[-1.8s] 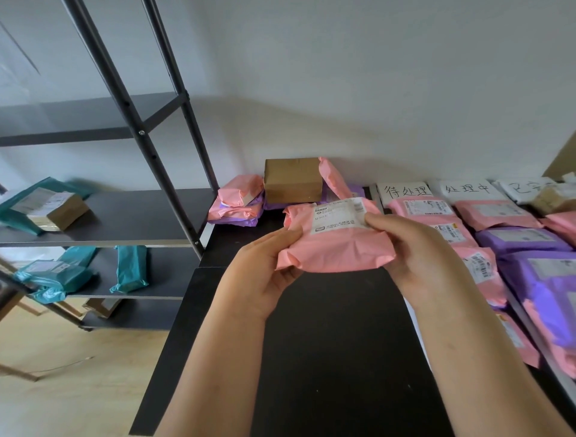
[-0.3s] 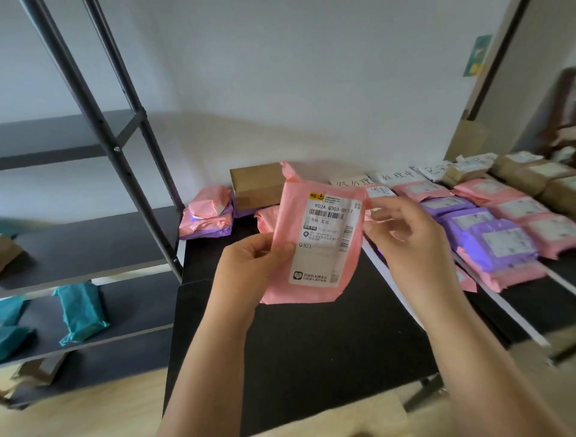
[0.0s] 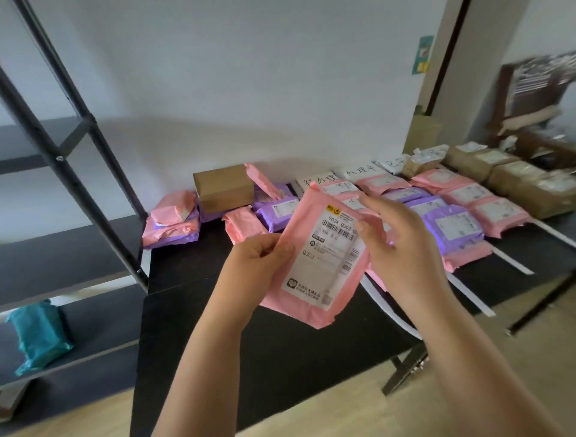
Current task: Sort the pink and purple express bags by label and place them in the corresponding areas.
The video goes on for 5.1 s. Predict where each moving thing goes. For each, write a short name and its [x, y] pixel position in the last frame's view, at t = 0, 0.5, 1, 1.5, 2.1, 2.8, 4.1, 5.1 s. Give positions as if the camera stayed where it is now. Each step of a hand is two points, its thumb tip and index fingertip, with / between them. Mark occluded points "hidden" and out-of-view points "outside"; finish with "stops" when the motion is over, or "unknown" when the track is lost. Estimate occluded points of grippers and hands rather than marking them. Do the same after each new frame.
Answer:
pink express bag with yellow-marked label: [320, 257] outside outside outside outside [561, 225] outside hidden
left hand: [291, 242]/[302, 243] [506, 249]/[522, 252] [557, 232]/[547, 221] [541, 216]/[534, 213] [540, 227]/[532, 225] [539, 244]/[522, 245] [452, 296]/[419, 293] [242, 266]/[224, 263]
right hand: [359, 219]/[357, 194] outside outside outside outside [556, 239]/[552, 236] [471, 271]/[455, 253] [264, 247]/[259, 231]

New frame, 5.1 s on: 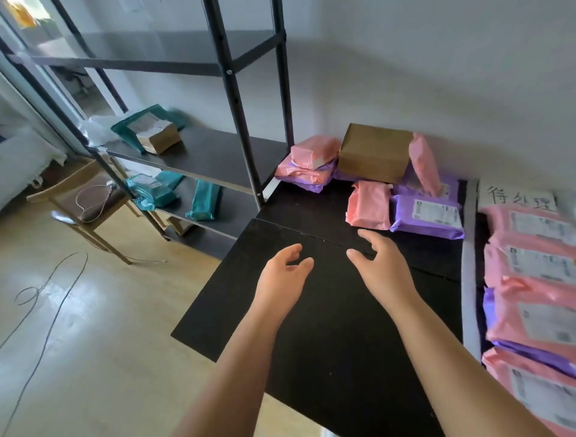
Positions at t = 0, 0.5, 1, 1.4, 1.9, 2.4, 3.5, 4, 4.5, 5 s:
brown cardboard box: [374, 153] [374, 153] [377, 150] [375, 152] [370, 156] [376, 156] [429, 160] [439, 120] [433, 111] [452, 100]
left hand: [309, 255]/[299, 239] [333, 184]/[329, 173] [343, 156]/[344, 150] [341, 157]/[346, 150] [334, 145]/[332, 124] [326, 136]/[320, 137] [381, 147]/[367, 98] [392, 148]/[373, 101] [408, 137]/[385, 114] [412, 115]/[398, 78]
right hand: [350, 248]/[359, 227] [378, 191]/[393, 181] [387, 169]/[392, 165] [388, 166]/[398, 159] [397, 160]/[415, 144] [404, 181]/[436, 143] [502, 188]/[548, 145] [519, 171]/[545, 147] [512, 164]/[524, 155] [558, 137]/[546, 108]

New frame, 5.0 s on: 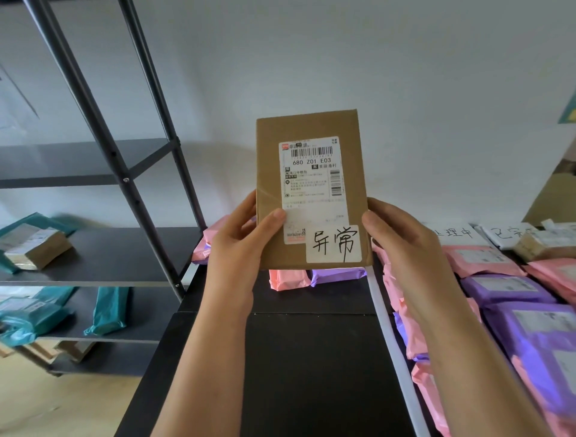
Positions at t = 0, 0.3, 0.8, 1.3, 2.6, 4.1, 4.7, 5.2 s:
brown cardboard box: [311, 190] [307, 186] [315, 189] [320, 264] hidden outside outside outside
left hand: [282, 213]/[268, 185] [278, 211]/[260, 183] [281, 228]/[256, 186] [294, 280]/[278, 231] outside outside outside outside
right hand: [368, 213]/[358, 195] [370, 211]/[359, 192] [368, 228]/[366, 207] [374, 260]/[377, 234] unknown

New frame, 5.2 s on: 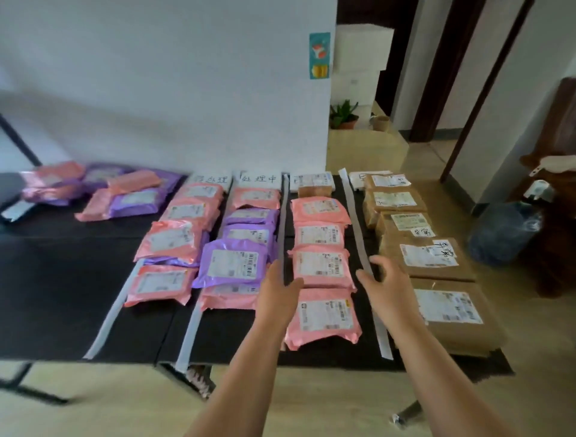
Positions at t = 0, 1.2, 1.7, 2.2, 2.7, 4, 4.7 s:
pink express bag with white label: [96, 205] [96, 205] [96, 205] [96, 205] [97, 205] outside outside
left hand: [299, 276]/[281, 258] outside outside [37, 219]/[45, 214] [64, 221]/[80, 212] outside outside
right hand: [358, 267]/[370, 253] [5, 270]/[21, 256] [30, 234]/[48, 223] [65, 217]/[85, 209] [89, 212]/[104, 208] outside outside

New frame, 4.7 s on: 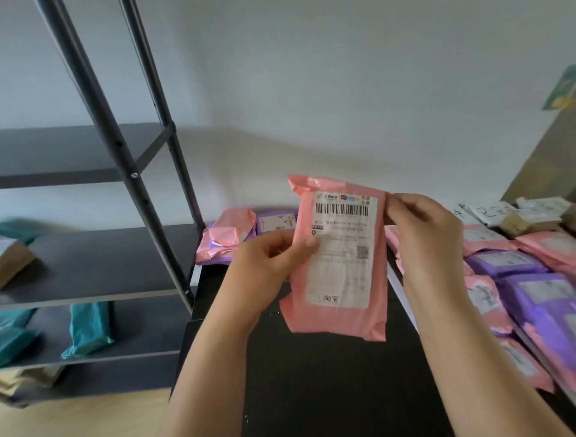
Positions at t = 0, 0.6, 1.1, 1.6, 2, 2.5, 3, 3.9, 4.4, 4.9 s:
pink express bag with white label: [338, 259] [305, 232] [320, 231] [328, 216] [318, 235] [329, 257] [327, 242] [355, 280] [427, 271] [470, 257]
left hand: [316, 237]/[320, 245] [285, 217]/[294, 218] [291, 215]/[284, 228] [305, 220]/[311, 221] [299, 216]/[301, 231] [295, 224]/[295, 224] [296, 234]/[300, 235] [311, 271]/[324, 269] [380, 253]/[361, 238] [442, 272]/[434, 264]
right hand: [390, 200]/[378, 199] [337, 229]/[335, 227] [361, 225]/[360, 226] [377, 214]/[372, 222] [350, 237]/[346, 255] [366, 233]/[377, 260] [362, 244]/[362, 250] [401, 275]/[403, 273] [483, 268]/[484, 275] [512, 255]/[506, 262]

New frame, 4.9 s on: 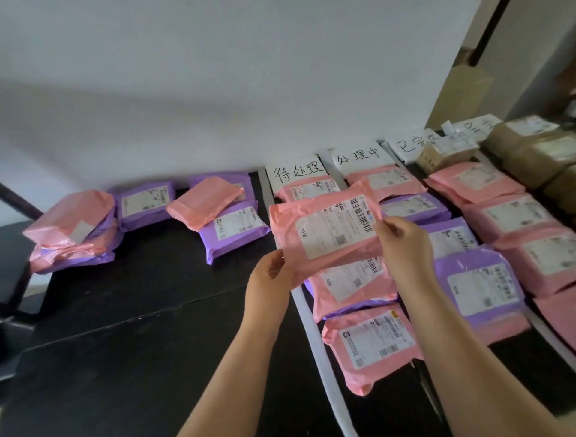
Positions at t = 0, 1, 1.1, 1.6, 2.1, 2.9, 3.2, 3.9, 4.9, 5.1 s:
pink express bag with white label: [329, 232] [323, 221] [323, 221] [323, 221] [323, 221] [323, 221] [323, 221] [323, 221] hidden hidden
purple express bag with white label: [234, 229] [234, 229] [234, 229] [228, 226] [232, 232] [193, 259] [143, 278] [44, 276] [98, 280] [111, 277]
left hand: [291, 258]/[288, 247] [263, 252]/[252, 237] [239, 252]/[231, 237] [200, 256]/[192, 243] [208, 254]/[210, 251] [133, 235]/[139, 228] [85, 228]/[95, 231] outside [7, 294]/[69, 265] [52, 286]/[54, 285]
right hand: [378, 222]/[373, 231] [337, 208]/[334, 196] [313, 208]/[311, 196] [250, 231]/[255, 219] [259, 235]/[260, 222] [232, 230]/[208, 223] [186, 245]/[147, 243] [111, 222]/[106, 242] [154, 170]/[136, 226] [177, 185]/[135, 226]

